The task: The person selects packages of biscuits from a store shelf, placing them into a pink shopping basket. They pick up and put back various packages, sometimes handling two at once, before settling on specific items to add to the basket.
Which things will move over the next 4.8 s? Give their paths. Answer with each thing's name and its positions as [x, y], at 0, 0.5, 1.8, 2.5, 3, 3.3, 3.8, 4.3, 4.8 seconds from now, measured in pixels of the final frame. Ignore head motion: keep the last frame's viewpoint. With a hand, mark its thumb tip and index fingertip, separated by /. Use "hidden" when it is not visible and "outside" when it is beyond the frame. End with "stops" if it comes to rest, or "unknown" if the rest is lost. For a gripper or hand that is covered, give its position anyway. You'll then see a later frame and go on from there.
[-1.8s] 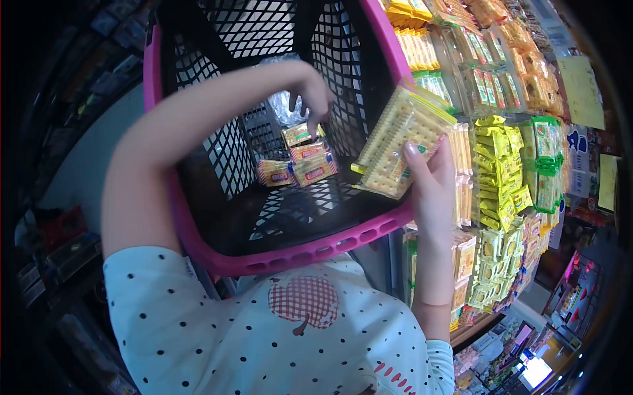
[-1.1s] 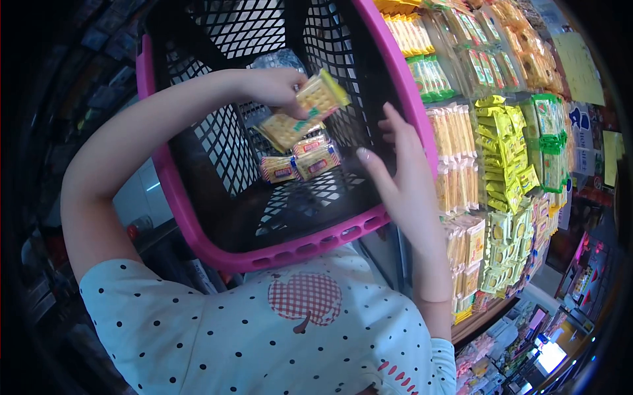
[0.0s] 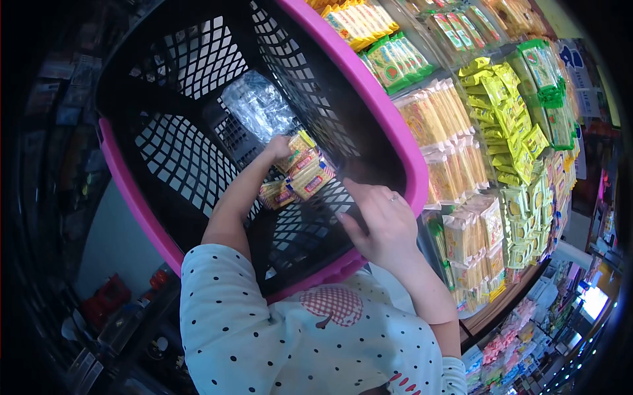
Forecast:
red-label cracker pack with striped end: hidden hidden [555, 245] [555, 245] [555, 245] [555, 245] [556, 245] [540, 296] [506, 323]
left hand: [294, 153]/[291, 143] [293, 149]/[288, 137] [532, 299]/[538, 296] [509, 309]/[511, 306] [508, 301]/[509, 299] [510, 303]/[511, 300] [510, 302]/[511, 299] [527, 305]/[528, 302] [541, 281]/[549, 275]
right hand: [345, 217]/[350, 182] [355, 222]/[359, 198] [499, 320]/[502, 317] [543, 280]/[541, 276] [553, 243]/[550, 246] [552, 243]/[550, 244] [554, 245]/[553, 242] [536, 300]/[537, 294] [501, 329]/[502, 321]

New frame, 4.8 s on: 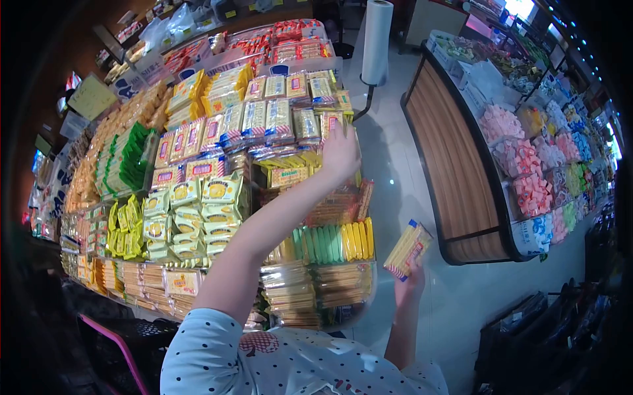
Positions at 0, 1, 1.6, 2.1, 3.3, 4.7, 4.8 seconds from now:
red-label cracker pack with striped end: [408, 249] [389, 226] [316, 255] [143, 314] [109, 337] [120, 351] [119, 351]
red-label cracker pack with striped end: [332, 126] [327, 120] [208, 332] [97, 379] [160, 343] [168, 354] [169, 355]
left hand: [356, 151]/[346, 132] [342, 129]/[328, 105] [206, 355]/[203, 317] [109, 388]/[89, 374] [161, 351]/[151, 341] [162, 356]/[158, 347] [156, 355]/[153, 347]
right hand: [413, 263]/[410, 249] [396, 238]/[397, 227] [332, 264]/[326, 247] [151, 315]/[147, 302] [112, 344]/[113, 327] [124, 356]/[122, 342] [123, 356]/[122, 342]

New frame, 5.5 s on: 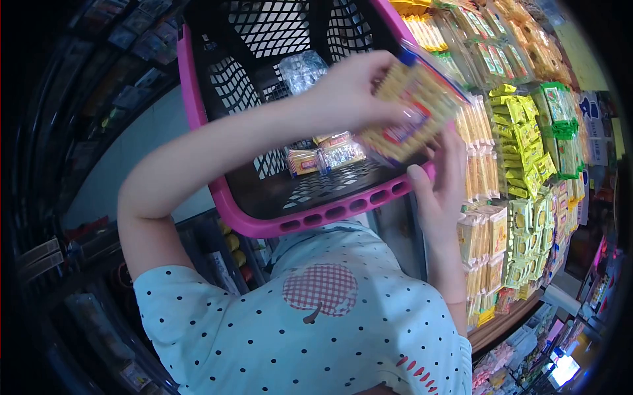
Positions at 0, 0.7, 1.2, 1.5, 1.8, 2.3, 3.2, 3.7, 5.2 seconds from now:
red-label cracker pack with striped end: [410, 107] [297, 156] [295, 163] [299, 163] [301, 162] [301, 163] hidden hidden hidden
blue-label cracker pack with striped end: [555, 265] [555, 265] [555, 265] [555, 265] [555, 265] [555, 265] [555, 265] [555, 265] [543, 312]
left hand: [407, 115]/[406, 83] [304, 159]/[299, 155] [310, 158]/[302, 158] [312, 162]/[310, 153] [311, 163]/[310, 151] [317, 169]/[310, 158] [333, 162]/[333, 153] [335, 79]/[327, 68] [524, 320]/[531, 300]
right hand: [407, 167]/[437, 122] [390, 165]/[399, 137] [391, 162]/[397, 134] [393, 163]/[398, 136] [393, 165]/[398, 137] [395, 165]/[403, 141] [449, 231]/[466, 217] [525, 313]/[527, 313] [540, 314]/[545, 304]

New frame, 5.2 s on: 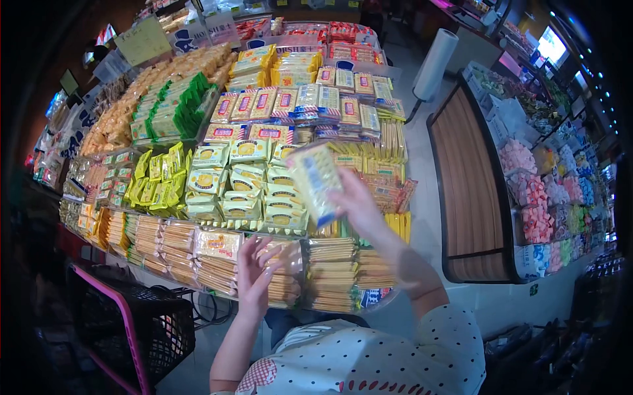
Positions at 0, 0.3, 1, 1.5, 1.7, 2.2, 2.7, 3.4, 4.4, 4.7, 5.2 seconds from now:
blue-label cracker pack with striped end: [318, 184] [277, 233] [237, 272] [217, 288] [191, 312] [134, 386] [105, 348] [167, 350] [166, 346] [133, 352] [133, 352]
blue-label cracker pack with striped end: [369, 119] [369, 119] [369, 117] [382, 110] [397, 121] [330, 158] [81, 285] [99, 317] [101, 318] [99, 312] [119, 330]
left hand: [266, 268]/[255, 237] [278, 246]/[275, 225] [233, 279]/[234, 267] [219, 292]/[217, 277] [197, 314]/[192, 298] [142, 394]/[132, 379] [112, 352]/[111, 346] [166, 345]/[166, 342] [161, 339]/[160, 336] [106, 316]/[112, 310] [117, 331]/[121, 325]
right hand: [329, 186]/[327, 165] [296, 248]/[293, 212] [369, 118]/[380, 123] [379, 111]/[387, 110] [398, 125]/[403, 123] [356, 164]/[352, 152] [80, 291]/[82, 268] [102, 322]/[99, 307] [105, 323]/[101, 308] [102, 317]/[99, 302] [109, 325]/[103, 313]

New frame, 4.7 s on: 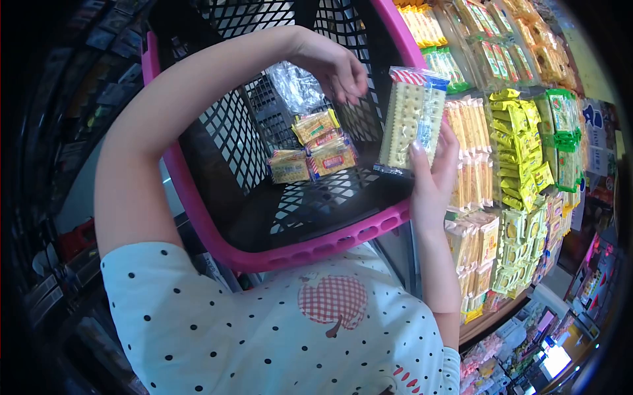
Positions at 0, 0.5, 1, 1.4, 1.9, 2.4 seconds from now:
blue-label cracker pack with striped end: [412, 121] [326, 129] [291, 175] [290, 175] hidden hidden
left hand: [355, 95]/[359, 97] [334, 135]/[334, 123] [297, 183]/[304, 177] [295, 184]/[293, 177] [325, 126]/[324, 124] [519, 272]/[515, 274]
right hand: [414, 143]/[433, 118] [387, 153]/[405, 125] [386, 158]/[402, 133] [390, 164]/[402, 146] [488, 285]/[495, 278] [497, 330]/[497, 327]

